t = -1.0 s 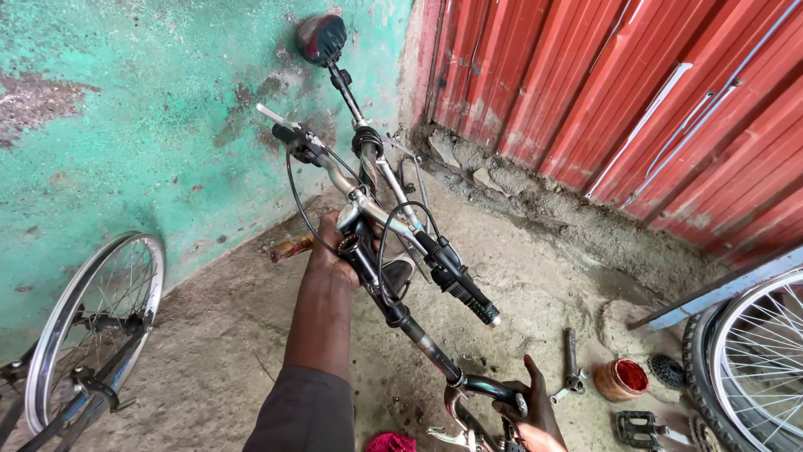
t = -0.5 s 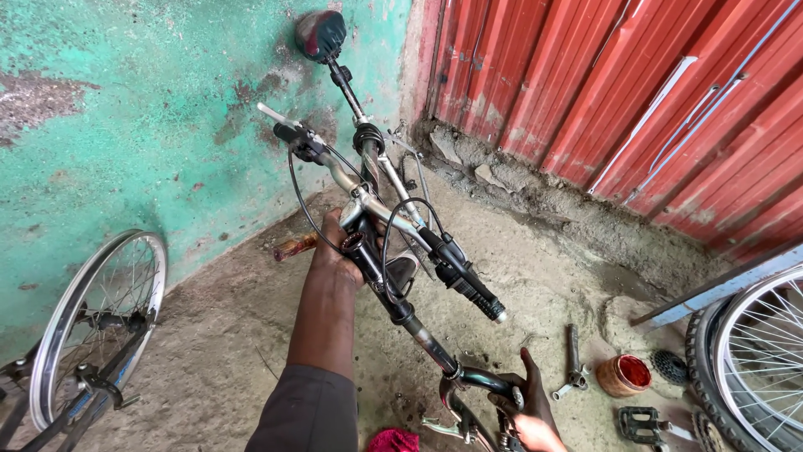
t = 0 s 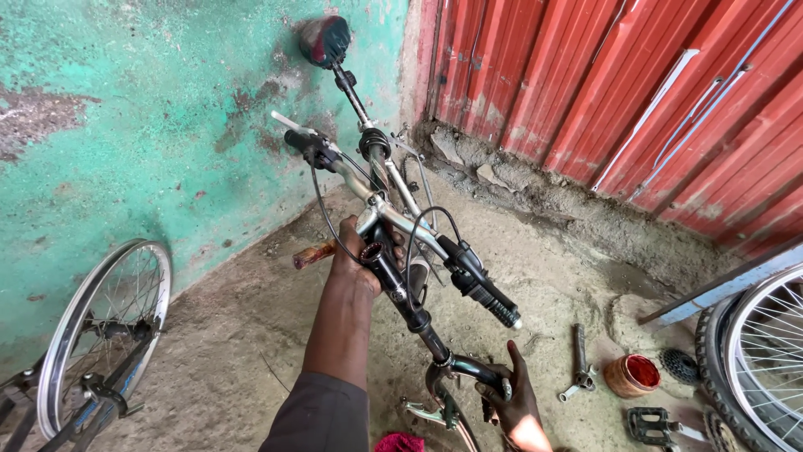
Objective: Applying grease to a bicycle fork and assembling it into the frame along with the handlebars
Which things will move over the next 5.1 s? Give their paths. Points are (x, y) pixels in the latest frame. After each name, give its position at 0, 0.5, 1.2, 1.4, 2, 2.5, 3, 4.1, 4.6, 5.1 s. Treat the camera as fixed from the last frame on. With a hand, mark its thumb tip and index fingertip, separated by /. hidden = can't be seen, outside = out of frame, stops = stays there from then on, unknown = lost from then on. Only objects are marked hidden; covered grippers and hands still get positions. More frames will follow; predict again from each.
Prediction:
bicycle frame with handlebars and saddle: (381, 211) (411, 225) (425, 239) stops
black bicycle fork: (447, 362) (444, 365) (436, 366) (438, 362) (443, 358) (442, 359) (444, 360) (434, 379) (439, 377) (441, 368)
left hand: (349, 217)/(386, 222) (392, 217)/(417, 230) (408, 230)/(429, 243) (412, 230)/(428, 240) (413, 234)/(426, 237) (410, 235)/(424, 237) (413, 235)/(425, 237) (411, 233)/(429, 242) (409, 234)/(427, 238) (415, 230)/(429, 242)
right hand: (480, 388)/(514, 341) (471, 391)/(494, 346) (459, 389)/(482, 342) (456, 379)/(479, 347) (419, 372)/(478, 326) (427, 358)/(474, 319) (425, 358)/(473, 320) (453, 393)/(471, 366) (458, 396)/(473, 371) (459, 385)/(480, 354)

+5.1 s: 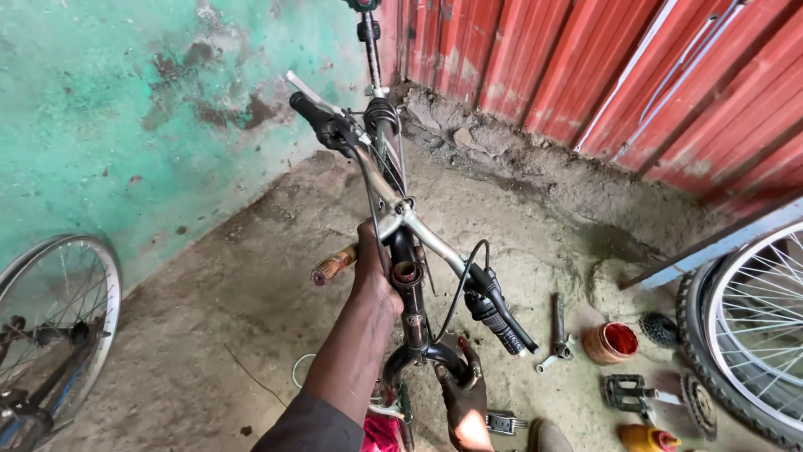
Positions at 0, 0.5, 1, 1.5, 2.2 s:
bicycle frame with handlebars and saddle: (397, 221) (398, 226) (409, 232) (401, 227) (394, 228)
left hand: (382, 210)/(399, 223) (370, 223)/(405, 234) (404, 225)/(410, 232) (380, 224)/(406, 238) (366, 224)/(401, 242)

